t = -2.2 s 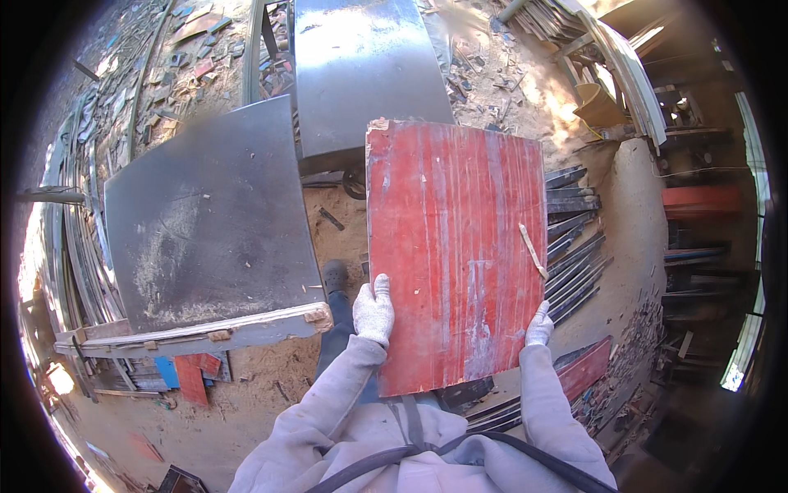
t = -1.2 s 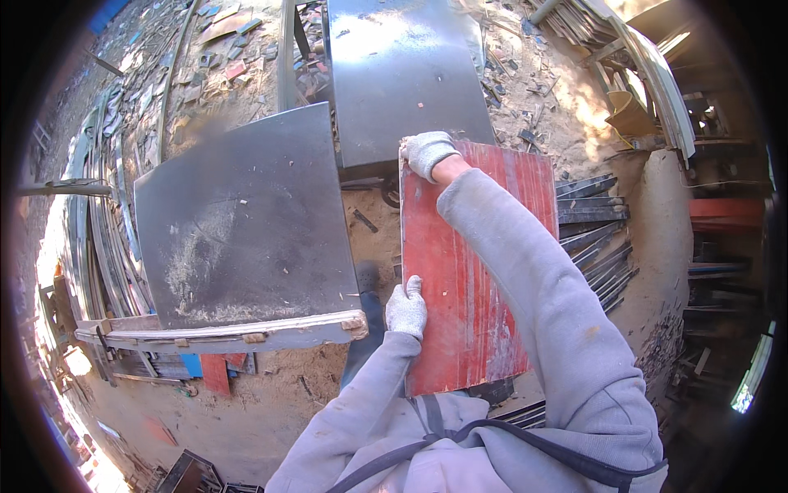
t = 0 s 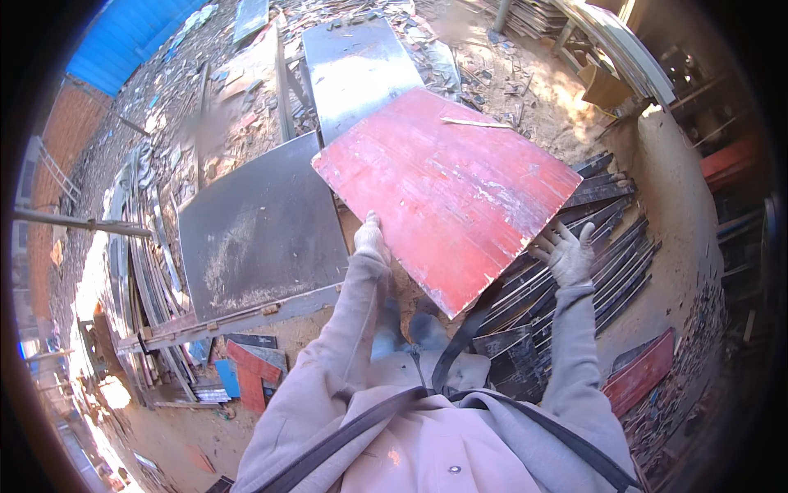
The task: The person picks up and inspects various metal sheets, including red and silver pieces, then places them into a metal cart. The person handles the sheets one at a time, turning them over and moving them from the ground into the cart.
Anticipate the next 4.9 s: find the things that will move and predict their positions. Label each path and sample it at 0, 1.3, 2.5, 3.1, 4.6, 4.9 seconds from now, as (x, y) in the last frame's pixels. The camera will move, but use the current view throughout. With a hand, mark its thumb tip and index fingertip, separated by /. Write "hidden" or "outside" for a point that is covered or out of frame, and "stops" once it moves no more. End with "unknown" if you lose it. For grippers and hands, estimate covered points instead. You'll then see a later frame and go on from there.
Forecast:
red rectangular board: (446, 191) (400, 174) (414, 69) (413, 89) (278, 248) (241, 269)
small pale wood strip: (475, 122) (475, 122) (475, 122) (475, 122) (365, 199) (406, 214)
left hand: (372, 208)/(382, 210) (322, 213)/(340, 205) (391, 104)/(395, 108) (379, 119)/(385, 128) (274, 302)/(275, 291) (231, 316)/(231, 310)
right hand: (594, 222)/(549, 215) (487, 188)/(449, 191) (496, 86)/(509, 91) (472, 121)/(483, 130) (355, 241)/(370, 259) (502, 191)/(477, 186)

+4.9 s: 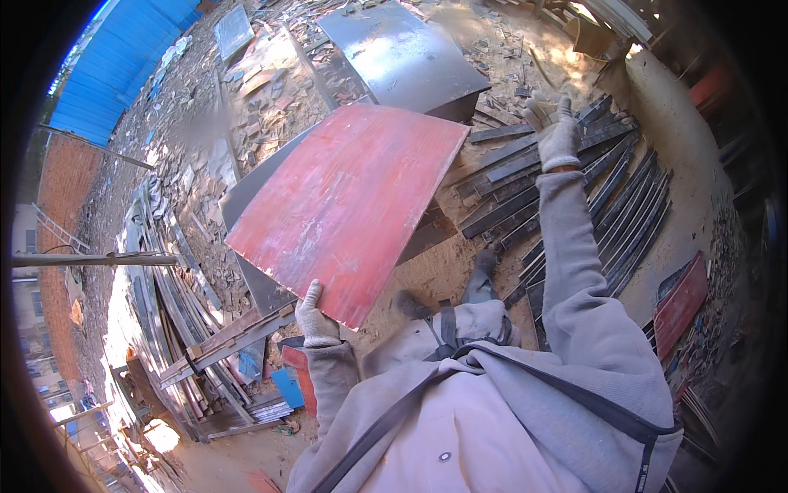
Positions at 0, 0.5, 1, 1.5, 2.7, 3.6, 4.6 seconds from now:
red rectangular board: (345, 207) (296, 203) (263, 207) (268, 217) (234, 279) (223, 243) (223, 243)
small pale wood strip: (478, 165) (516, 184) (537, 195) stops
left hand: (317, 284)/(314, 280) (221, 323)/(230, 316) (180, 340)/(185, 336) (187, 320)/(190, 312) (206, 337)/(199, 342) (335, 298)/(338, 294) (533, 305)/(529, 294)
right hand: (567, 100)/(542, 104) (405, 118)/(387, 116) (335, 145)/(325, 133) (340, 143)/(335, 157) (289, 291)/(294, 289) (445, 332)/(441, 337) (492, 387)/(487, 393)

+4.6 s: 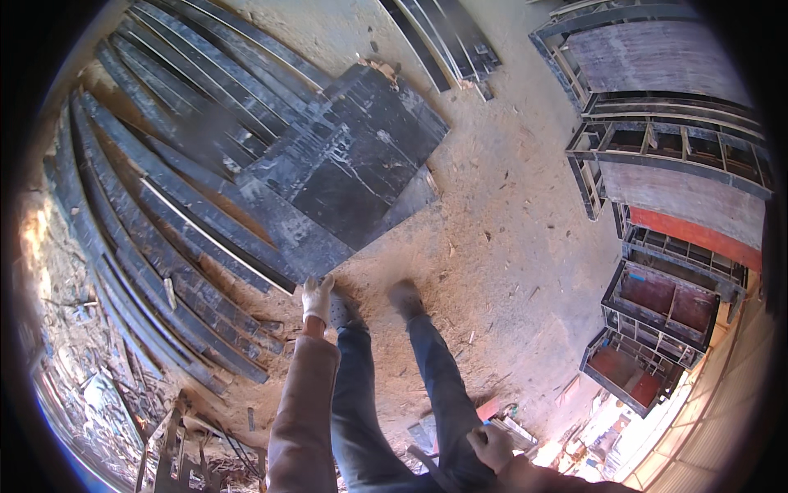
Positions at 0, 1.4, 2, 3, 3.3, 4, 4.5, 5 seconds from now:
black board with white streaks and a chipped corner: (357, 158) (456, 196) (458, 387) (367, 412) (349, 395) (341, 386) (341, 388) (335, 362)
left hand: (331, 280)/(315, 275) (458, 258)/(454, 262) outside/(420, 483) (435, 460)/(424, 467) (436, 430)/(430, 436) (439, 396)/(436, 419) stops
right hand: (471, 434)/(478, 432) (486, 412)/(495, 413) (586, 286)/(564, 294) (366, 275)/(363, 258) (328, 295)/(328, 268) (340, 284)/(313, 253) (343, 283)/(322, 249) (315, 250)/(309, 224)

